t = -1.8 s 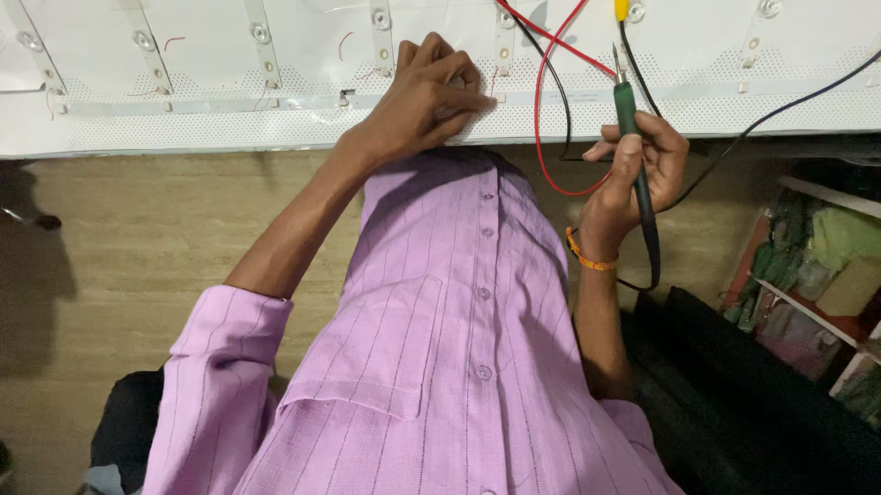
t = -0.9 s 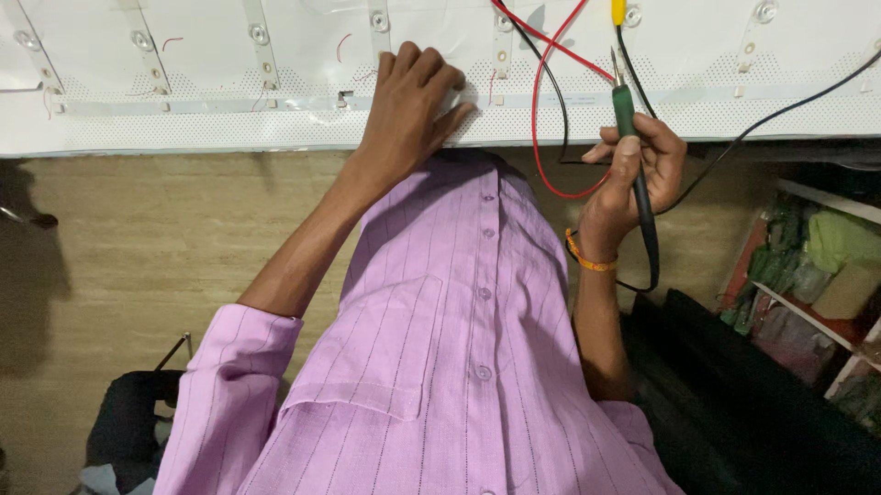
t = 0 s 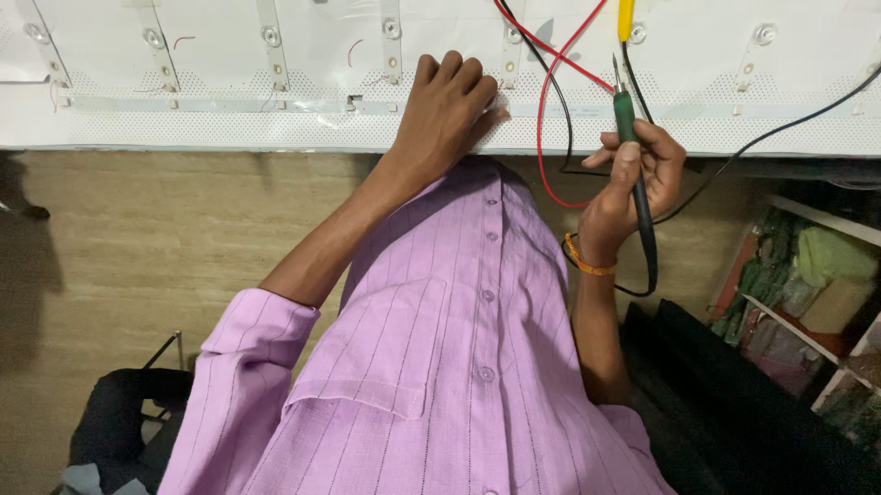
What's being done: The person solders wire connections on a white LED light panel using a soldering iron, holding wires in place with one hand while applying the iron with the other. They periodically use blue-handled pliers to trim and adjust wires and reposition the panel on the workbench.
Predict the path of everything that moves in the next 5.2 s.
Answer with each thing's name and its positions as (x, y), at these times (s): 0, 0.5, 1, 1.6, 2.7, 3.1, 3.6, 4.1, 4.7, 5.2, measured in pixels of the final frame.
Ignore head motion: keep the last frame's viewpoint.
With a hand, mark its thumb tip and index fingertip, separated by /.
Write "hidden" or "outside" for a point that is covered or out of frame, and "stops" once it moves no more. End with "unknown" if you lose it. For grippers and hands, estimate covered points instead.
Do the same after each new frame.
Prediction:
green and black soldering iron: (633, 161) (631, 156) (624, 152) (622, 166) (542, 169) (525, 169) (523, 170) (531, 172) (765, 230) (765, 179)
left hand: (499, 113)/(487, 97) (392, 74)/(389, 68) (407, 114)/(404, 107) (497, 108)/(489, 87) (487, 94)/(488, 74) (493, 91)/(484, 84) (495, 92)/(486, 83) (486, 96)/(475, 86) (509, 203)/(508, 197) (521, 210)/(521, 192)
right hand: (632, 144)/(641, 126) (631, 141)/(638, 123) (625, 135)/(632, 117) (622, 149)/(629, 131) (531, 154)/(544, 134) (518, 151)/(522, 131) (517, 152)/(515, 133) (525, 156)/(530, 143) (751, 223)/(789, 216) (751, 143)/(788, 145)

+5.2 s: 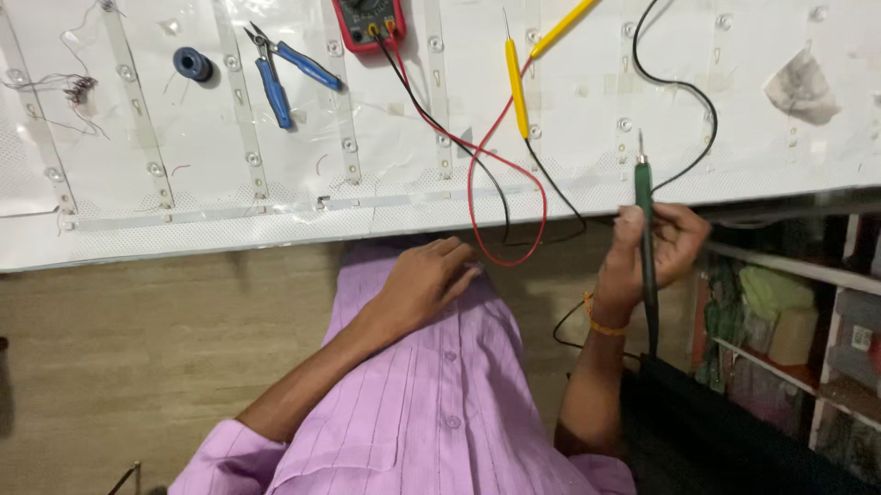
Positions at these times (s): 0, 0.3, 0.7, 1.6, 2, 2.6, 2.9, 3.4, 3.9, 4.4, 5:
green and black soldering iron: (646, 227) outside outside outside stops
tangled bundle of thin wire: (78, 91) (78, 91) (78, 91) (78, 91) (78, 91) (78, 91) (96, 81) (42, 112) (37, 101) (46, 132) (111, 148)
left hand: (474, 276)/(472, 261) (447, 259)/(442, 249) (409, 238)/(403, 233) (252, 200)/(257, 196) (93, 225)/(100, 220) (58, 146)/(65, 145) (73, 161)/(76, 159) (85, 112)/(85, 90) (72, 88)/(97, 81) (82, 130)/(85, 138) (136, 140)/(144, 139)
right hand: (635, 202)/(661, 201) outside outside (197, 87)/(184, 66) outside (133, 118)/(130, 101) (138, 124)/(144, 115) (106, 110)/(105, 100) (135, 115)/(135, 106) (183, 124)/(189, 119) (244, 119)/(247, 109)

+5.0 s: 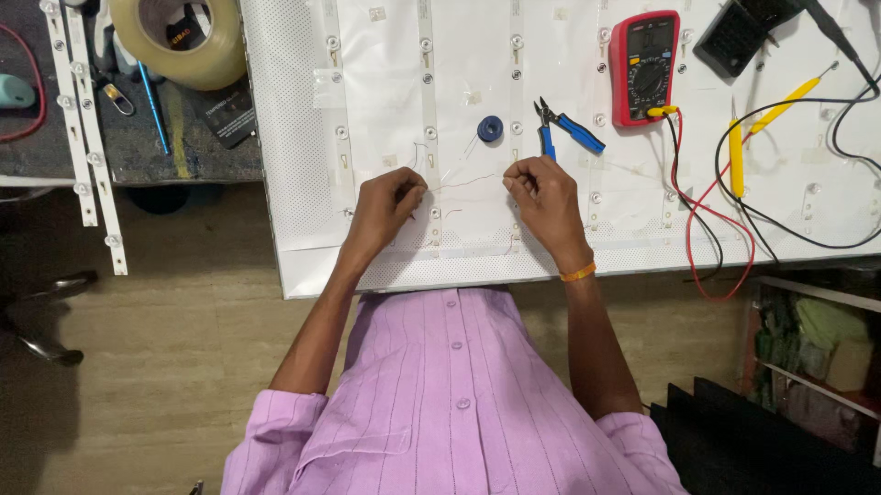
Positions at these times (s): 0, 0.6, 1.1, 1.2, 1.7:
blue-handled cutting pliers: (560, 128) (558, 132) (566, 181) (534, 204) (485, 232)
tangled bundle of thin wire: (416, 197) (408, 203) (430, 226) (441, 225) (443, 231)
left hand: (417, 189)/(417, 187) (397, 169)/(407, 171) (444, 185)/(444, 191) (455, 184)/(458, 189) (432, 181)/(435, 191)
right hand: (515, 176)/(518, 168) (547, 150)/(583, 117) (563, 197)/(563, 177) (530, 214)/(539, 194) (466, 232)/(482, 209)

